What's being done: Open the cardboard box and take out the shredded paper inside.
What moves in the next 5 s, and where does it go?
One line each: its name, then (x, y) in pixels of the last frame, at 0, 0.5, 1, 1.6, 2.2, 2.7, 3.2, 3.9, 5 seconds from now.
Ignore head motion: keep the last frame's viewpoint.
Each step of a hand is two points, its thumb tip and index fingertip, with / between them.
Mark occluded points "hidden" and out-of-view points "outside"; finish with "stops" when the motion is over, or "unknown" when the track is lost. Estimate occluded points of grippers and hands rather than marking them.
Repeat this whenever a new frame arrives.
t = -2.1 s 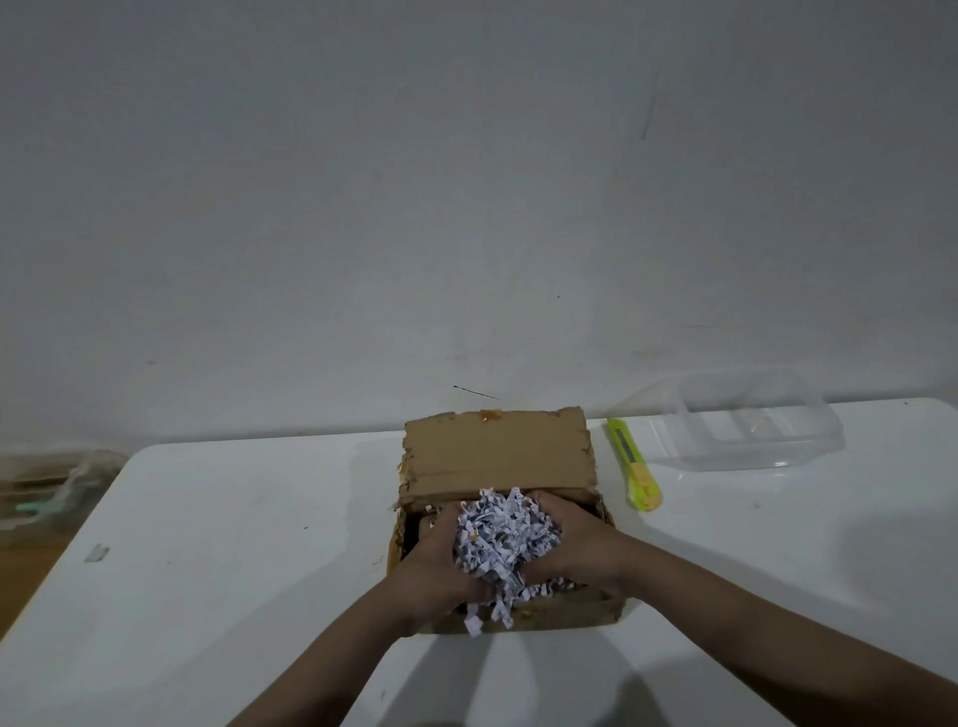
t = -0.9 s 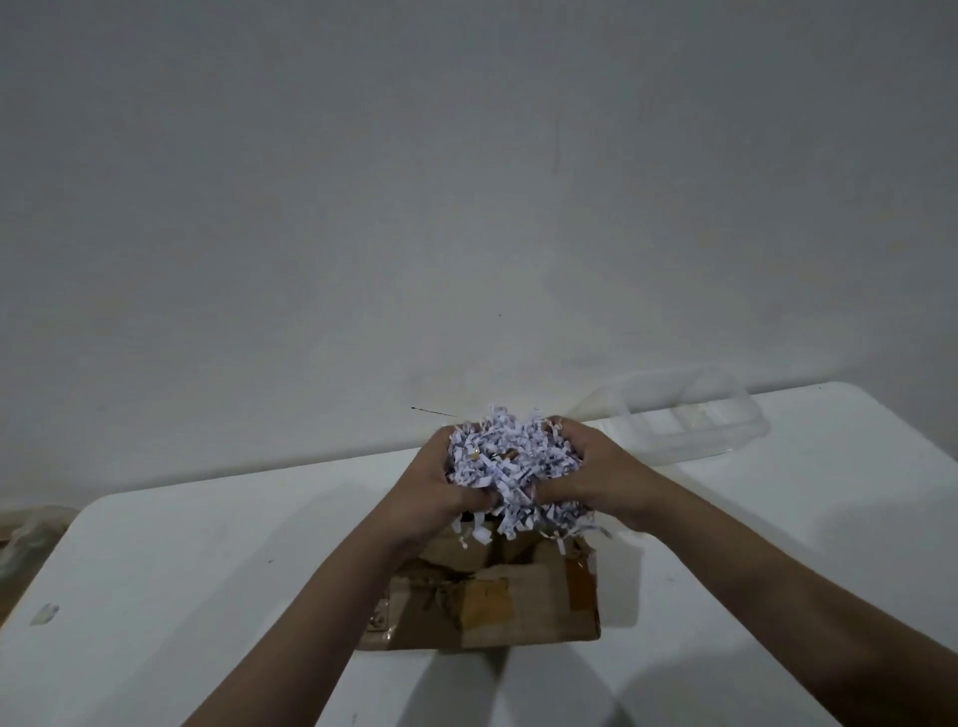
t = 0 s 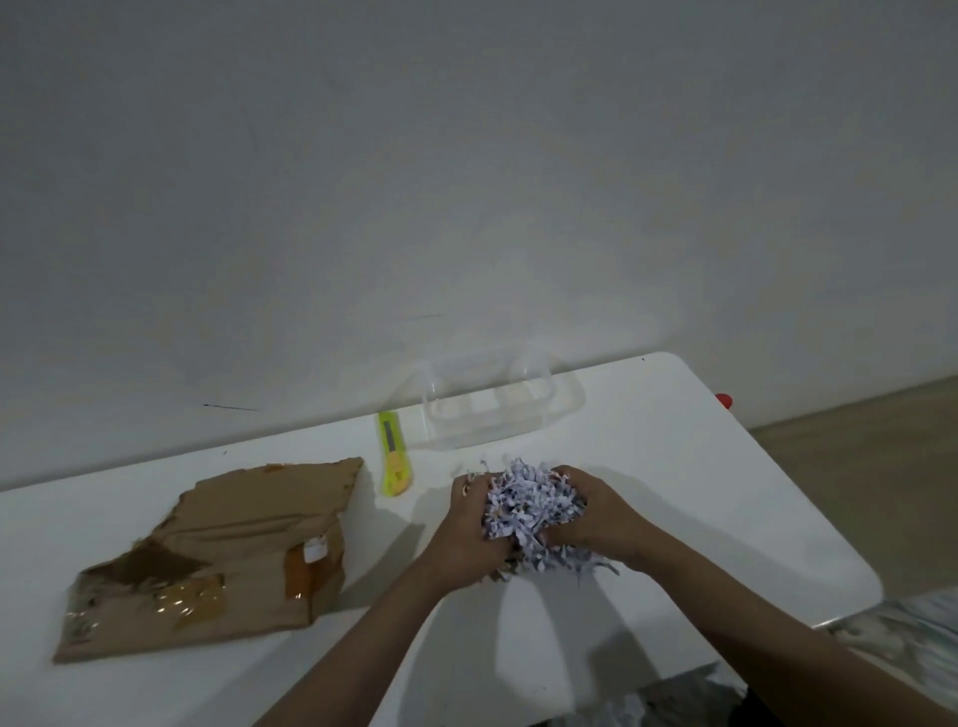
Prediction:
bunch of white shredded paper: (531, 513) (526, 519) (504, 524) stops
left hand: (527, 540)/(514, 480) (518, 564)/(483, 465) (363, 492)/(350, 440) (155, 547)/(161, 517) (158, 651)/(135, 527) (177, 653)/(124, 539) (187, 647)/(128, 537) (178, 656)/(120, 539) (167, 670)/(124, 542)
right hand: (543, 541)/(536, 489) (541, 542)/(536, 448) (480, 453)/(458, 436) (273, 522)/(259, 515) (264, 585)/(257, 512) (234, 584)/(245, 546) (219, 585)/(221, 579) (248, 525)/(241, 516) (236, 581)/(205, 566)

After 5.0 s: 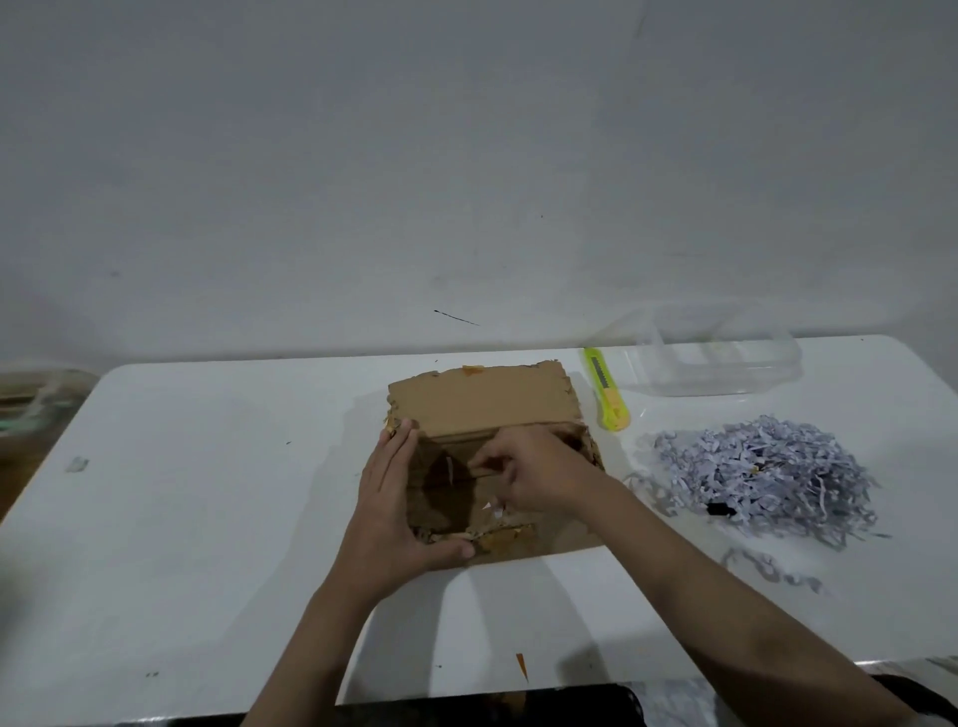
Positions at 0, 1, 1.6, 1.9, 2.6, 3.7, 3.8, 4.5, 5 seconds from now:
brown cardboard box: (486, 462) (491, 459) (496, 465) (493, 465) (494, 467) (516, 468) (517, 472) (514, 459) (522, 445)
left hand: (484, 544)/(418, 424) (487, 537)/(421, 423) (485, 549)/(419, 426) (484, 545)/(421, 426) (483, 548)/(418, 426) (495, 522)/(493, 481) (497, 525)/(502, 483) (453, 480)/(475, 449) (479, 429)/(472, 412)
right hand: (501, 479)/(468, 461) (468, 475)/(454, 473) (472, 473)/(469, 480) (485, 469)/(464, 455) (468, 487)/(466, 498) (559, 487)/(551, 462) (580, 502)/(563, 471) (559, 499)/(555, 467) (584, 473)/(588, 451)

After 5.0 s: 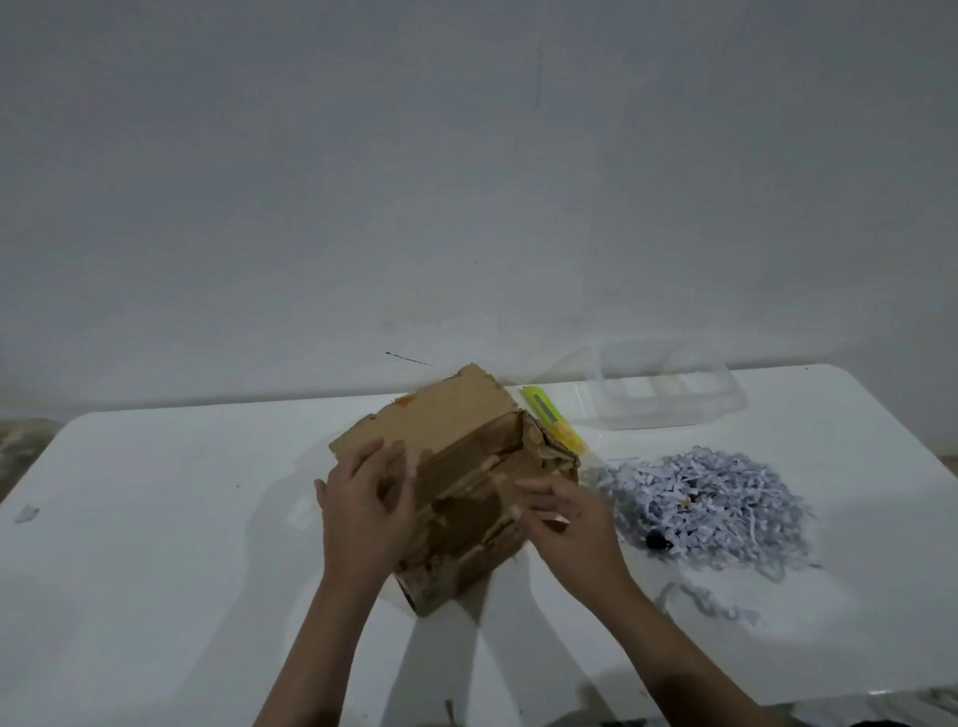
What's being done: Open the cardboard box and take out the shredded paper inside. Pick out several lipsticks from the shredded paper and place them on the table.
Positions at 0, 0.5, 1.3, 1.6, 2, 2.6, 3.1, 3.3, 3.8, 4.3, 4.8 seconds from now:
bunch of white shredded paper: (713, 508) (695, 509) (698, 510) (684, 513) (706, 519) (707, 518) (723, 510) (717, 505) stops
gold boxed lipstick with green tube: hidden hidden hidden hidden (737, 473) (701, 474) (748, 417) (773, 383) (780, 400) stops
left hand: (411, 468)/(406, 451) (701, 478)/(677, 444) (697, 508)/(674, 469) (711, 506)/(654, 464) (757, 513)/(711, 457) (738, 522)/(697, 477) (736, 524)/(694, 478) (737, 520)/(694, 474) (790, 496)/(755, 450) (807, 500)/(745, 462) (741, 473)/(743, 461)
right hand: (513, 509)/(513, 486) (735, 479)/(732, 462) (765, 475)/(754, 457) (714, 489)/(704, 478) (743, 506)/(727, 464) (680, 469)/(677, 460) (737, 410)/(743, 404) (767, 375)/(776, 374) (769, 393)/(782, 394) (767, 381)/(780, 383) (762, 389)/(774, 388)

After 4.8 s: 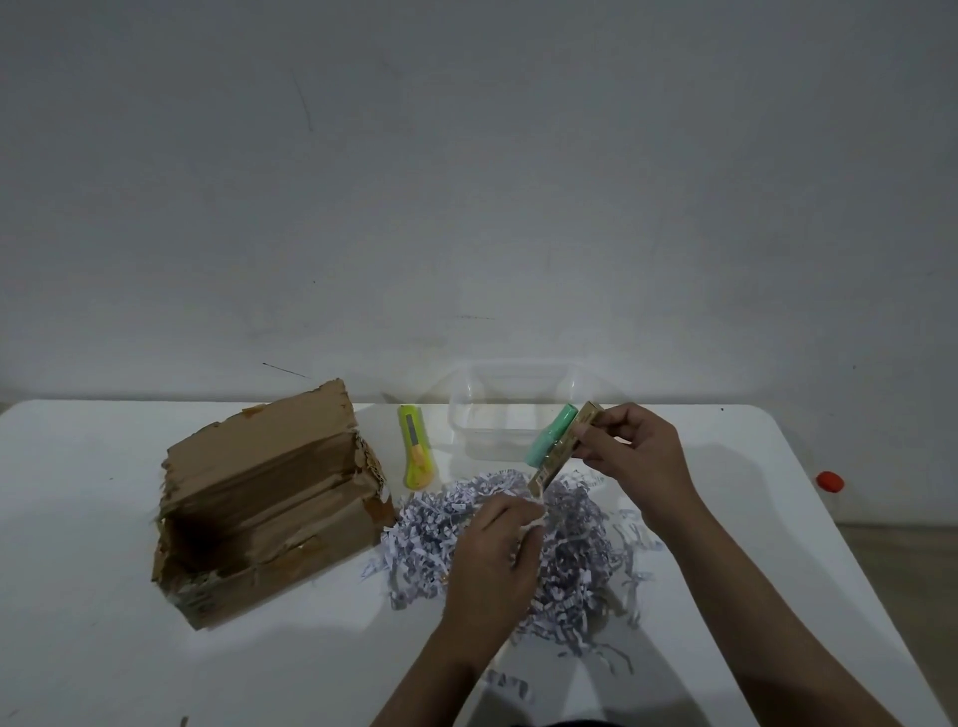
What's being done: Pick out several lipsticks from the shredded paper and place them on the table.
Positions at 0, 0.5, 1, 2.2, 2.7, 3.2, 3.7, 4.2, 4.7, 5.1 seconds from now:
bunch of white shredded paper: (521, 552) (521, 552) (521, 552) (490, 571) stops
gold boxed lipstick with green tube: (561, 441) (619, 425) (668, 459) (676, 466) stops
black lipstick with green tube: hidden hidden hidden hidden (488, 580) (488, 580) (487, 554) (481, 546) (493, 533) (507, 521)
left hand: (537, 523)/(543, 510) (513, 542)/(519, 543) (509, 543)/(514, 536) (481, 595)/(451, 535) (476, 599)/(446, 534) (468, 589)/(446, 535) (464, 588)/(448, 536) (465, 589)/(447, 535) (463, 596)/(443, 541) (466, 594)/(446, 533)
right hand: (580, 431)/(591, 432) (633, 401)/(634, 397) (654, 431)/(660, 446) (471, 561)/(458, 551) (512, 587)/(502, 557) (518, 528)/(506, 520) (490, 583)/(493, 552) (457, 557)/(475, 542) (486, 542)/(486, 532) (511, 532)/(508, 513)

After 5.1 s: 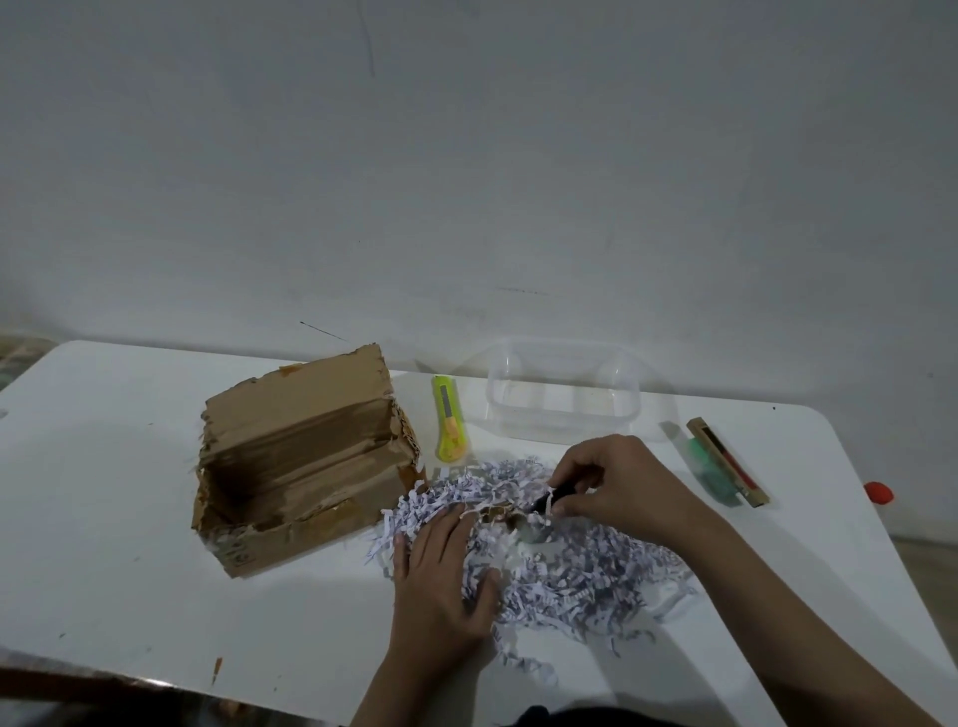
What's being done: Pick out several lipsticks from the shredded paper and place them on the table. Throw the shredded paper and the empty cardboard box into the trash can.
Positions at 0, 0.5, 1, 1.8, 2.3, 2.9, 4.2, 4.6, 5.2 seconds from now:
bunch of white shredded paper: (527, 552) (531, 552) (533, 551) (552, 553) (552, 553) (552, 553) (552, 553) (540, 559) (540, 535)
black lipstick with green tube: (548, 504) (550, 516) (547, 483) (546, 478) (573, 460) (779, 446) (755, 461) stops
left hand: (497, 571)/(480, 508) (495, 573)/(478, 511) (497, 572)/(480, 511) (526, 511)/(538, 504) (499, 547)/(500, 529) (504, 552)/(481, 506) (479, 584)/(437, 513) (505, 537)/(461, 478) (532, 529)/(535, 494)
right hand: (550, 515)/(549, 496) (575, 487)/(554, 486) (565, 449)/(582, 462) (576, 467)/(592, 480) (621, 449)/(621, 444) (804, 470)/(811, 460) (680, 559)/(702, 503) (525, 659)/(592, 489) (524, 590)/(541, 483)

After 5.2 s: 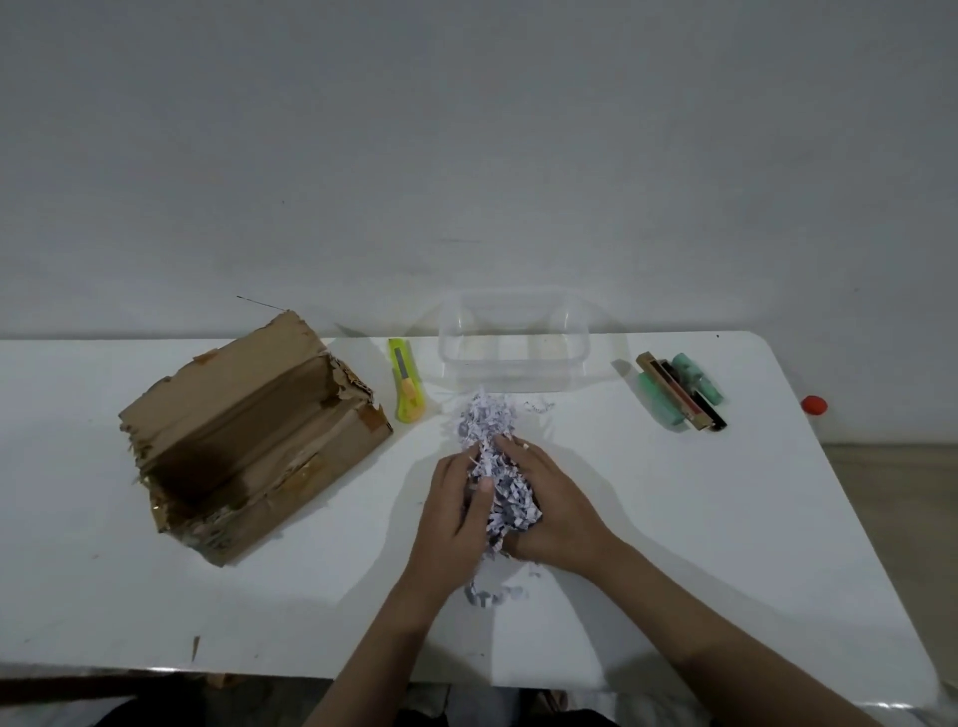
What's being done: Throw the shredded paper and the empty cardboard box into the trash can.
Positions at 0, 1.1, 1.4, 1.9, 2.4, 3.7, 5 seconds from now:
bunch of white shredded paper: (497, 480) outside outside outside outside hidden hidden
left hand: (489, 475)/(491, 442) outside outside outside outside (394, 596)/(347, 531) (375, 555)/(354, 513)
right hand: (487, 532)/(496, 431) outside outside outside outside (465, 576)/(564, 502) (448, 547)/(448, 547)

